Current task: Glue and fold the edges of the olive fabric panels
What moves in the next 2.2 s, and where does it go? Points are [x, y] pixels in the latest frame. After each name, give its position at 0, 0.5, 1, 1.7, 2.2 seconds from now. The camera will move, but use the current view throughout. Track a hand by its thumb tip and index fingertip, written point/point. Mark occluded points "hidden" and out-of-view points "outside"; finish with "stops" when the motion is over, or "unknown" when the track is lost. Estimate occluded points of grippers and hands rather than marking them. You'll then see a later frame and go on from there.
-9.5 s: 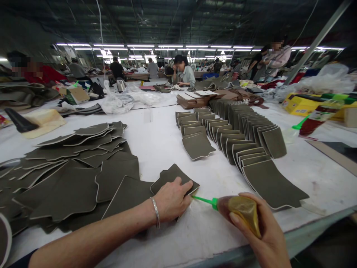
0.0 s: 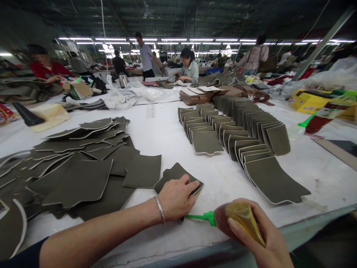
amber glue bottle with green nozzle: [237, 221] [237, 222] [240, 217] [246, 208] [246, 207]
right hand: [234, 210]/[239, 202] [233, 214]/[237, 205] [236, 211]/[240, 201] [241, 204]/[251, 193] [242, 204]/[248, 195]

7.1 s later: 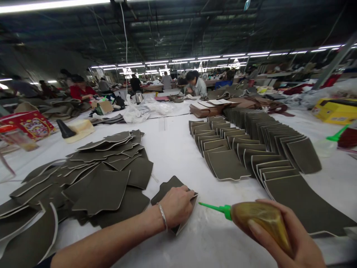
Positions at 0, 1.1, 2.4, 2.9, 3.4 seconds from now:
amber glue bottle with green nozzle: [258, 223] [238, 214] [236, 238] [239, 235] [247, 223]
left hand: [187, 200]/[190, 203] [192, 204]/[198, 202] stops
right hand: [251, 220]/[257, 203] [229, 212]/[240, 198] [231, 231]/[236, 220] [234, 229]/[240, 218] [239, 218]/[250, 210]

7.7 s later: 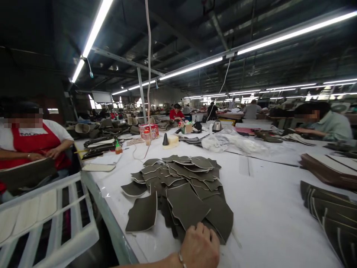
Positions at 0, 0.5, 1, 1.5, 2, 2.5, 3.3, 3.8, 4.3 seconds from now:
olive fabric panel: [219, 216] outside outside outside outside outside outside outside outside
olive fabric panel: [187, 205] [198, 234] [204, 240] [225, 247] stops
left hand: [211, 246]/[214, 233] outside outside/[240, 246] outside outside outside outside outside outside

